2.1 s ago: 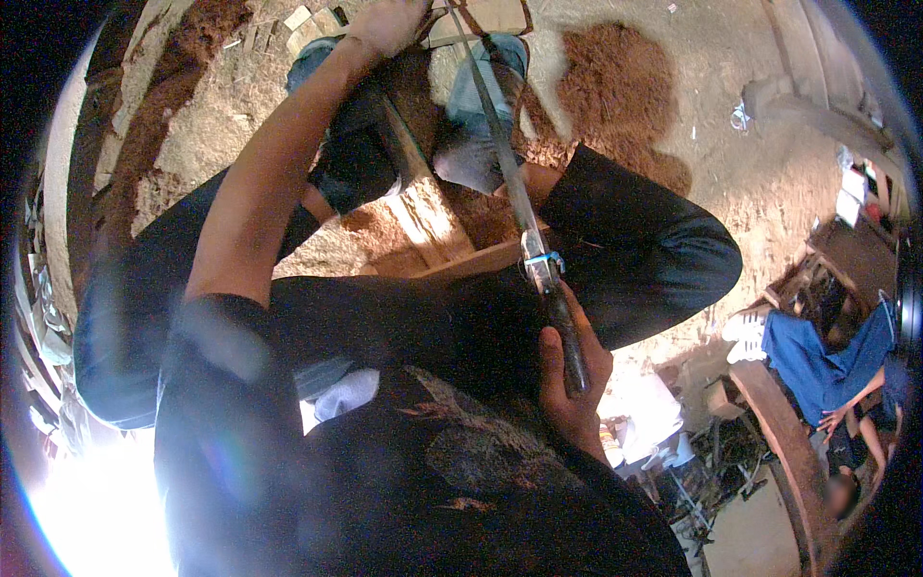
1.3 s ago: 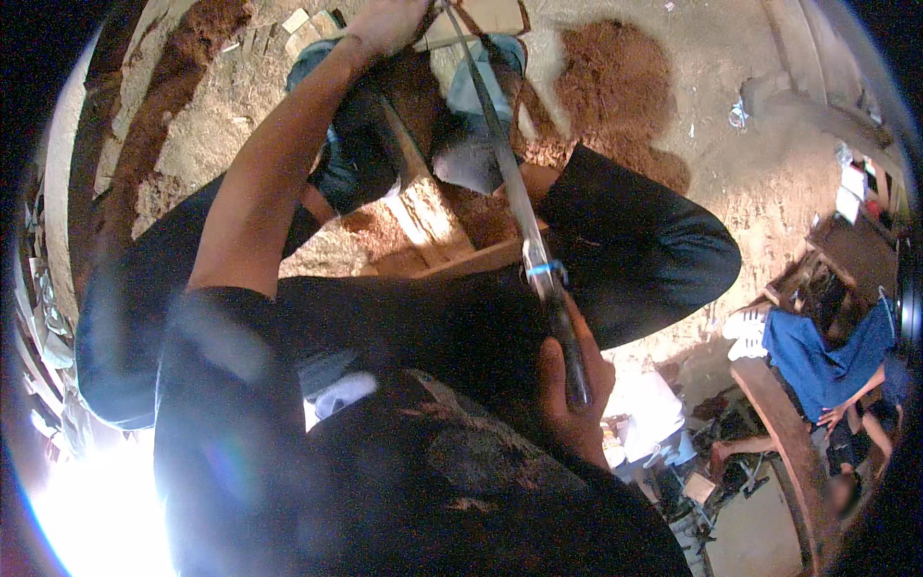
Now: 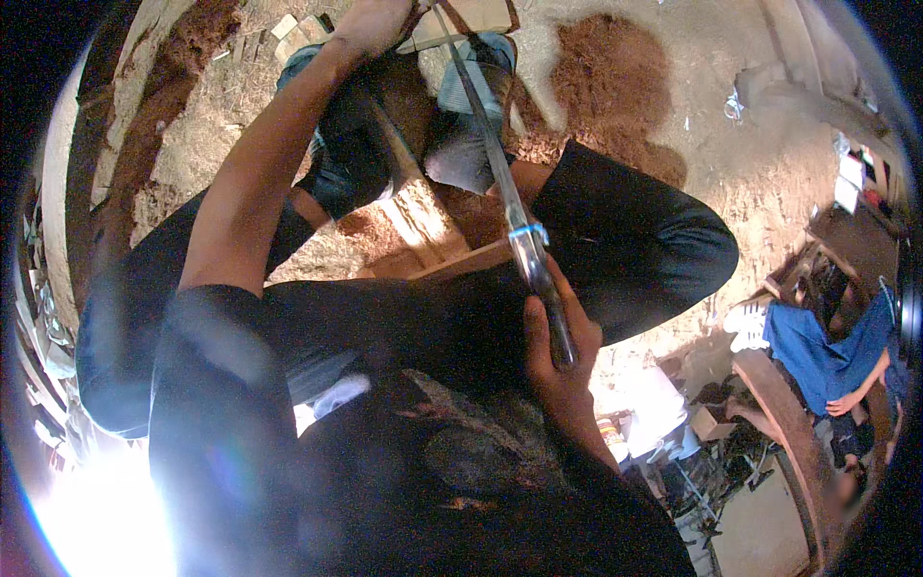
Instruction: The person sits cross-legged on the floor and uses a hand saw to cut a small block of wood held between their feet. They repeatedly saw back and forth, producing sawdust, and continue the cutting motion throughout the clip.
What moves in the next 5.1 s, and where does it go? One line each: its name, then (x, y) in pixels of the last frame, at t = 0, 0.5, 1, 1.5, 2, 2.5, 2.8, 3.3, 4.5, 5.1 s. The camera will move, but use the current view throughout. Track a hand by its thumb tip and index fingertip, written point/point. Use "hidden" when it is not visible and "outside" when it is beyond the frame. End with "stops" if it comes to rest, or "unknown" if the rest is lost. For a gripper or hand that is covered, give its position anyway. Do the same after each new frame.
hand saw with dark handle and blue tie: (512, 199) (523, 215) (512, 183) (520, 95) (464, 32) (455, 29) (452, 38) (455, 49) (455, 34) (453, 61)
left hand: (422, 8)/outside (424, 7)/outside (410, 3)/outside (404, 2)/(386, 1) outside/(388, 15) outside/(393, 16) outside/(393, 18) outside/(392, 21) outside/(400, 2) outside/(393, 12)
right hand: (531, 309)/(551, 261) (542, 319)/(556, 280) (532, 285)/(551, 239) (554, 174)/(552, 153) (480, 84)/(475, 89) (465, 82)/(475, 64) (461, 84)/(463, 79) (449, 112)/(464, 77) (462, 81)/(471, 67) (462, 120)/(475, 91)

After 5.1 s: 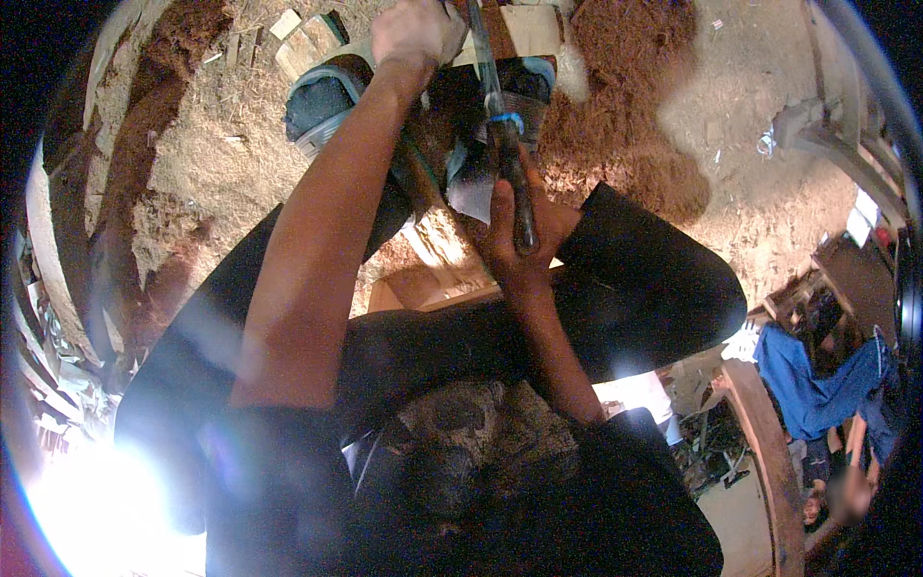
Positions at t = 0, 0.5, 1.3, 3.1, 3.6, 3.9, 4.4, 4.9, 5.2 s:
hand saw with dark handle and blue tie: (495, 104) (495, 54) (491, 65) (503, 83) (485, 69) (479, 56) (494, 79) (500, 116) (503, 129)
right hand: (499, 182)/(516, 142) (493, 121)/(510, 89) (489, 135)/(497, 106) (518, 151)/(516, 134) (478, 150)/(503, 113) (475, 127)/(498, 87) (496, 150)/(511, 112) (510, 168)/(512, 142) (508, 200)/(521, 169)

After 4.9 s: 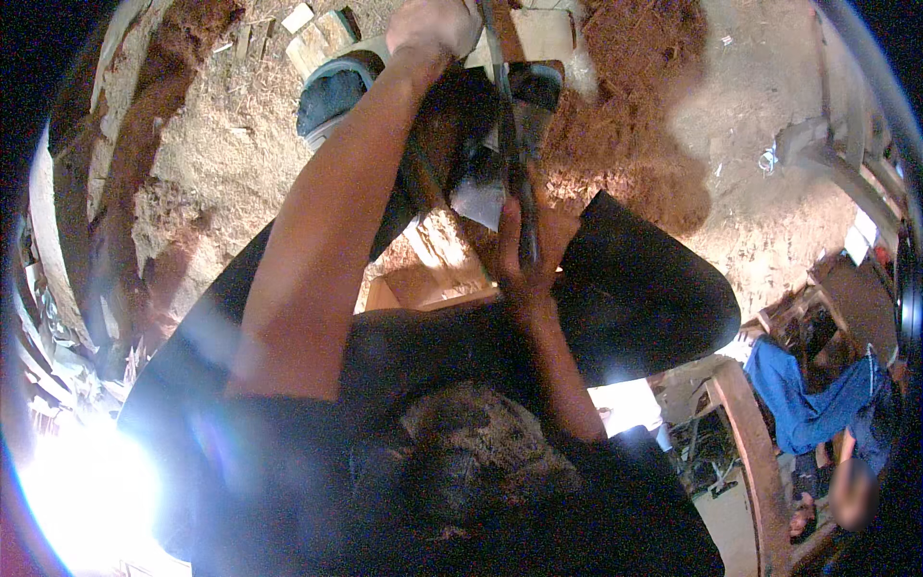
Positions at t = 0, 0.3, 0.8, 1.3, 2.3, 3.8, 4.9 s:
hand saw with dark handle and blue tie: (509, 123) (511, 136) (508, 91) (506, 73) (514, 45) (503, 106) (522, 94)
right hand: (517, 175)/(519, 149) (513, 206)/(527, 176) (510, 151)/(517, 121) (503, 156)/(524, 128) (512, 119)/(523, 95) (489, 187)/(518, 147) (528, 163)/(523, 164)

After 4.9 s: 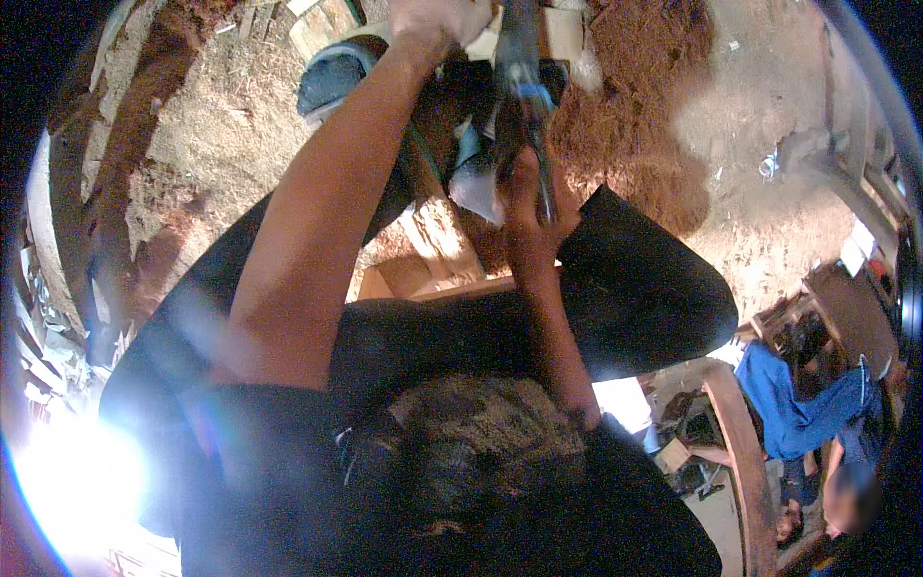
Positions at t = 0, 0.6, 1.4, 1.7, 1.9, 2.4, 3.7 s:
hand saw with dark handle and blue tie: (524, 84) (560, 64) (524, 49) (516, 39) (518, 103) (496, 73) (498, 110)
left hand: outside outside/(437, 3) outside outside/(440, 3) outside outside outside/(422, 1)
right hand: (527, 154)/(521, 155) (569, 133)/(544, 153) (528, 113)/(526, 90) (515, 100)/(524, 77) (519, 174)/(531, 147) (488, 146)/(522, 115) (484, 186)/(512, 149)

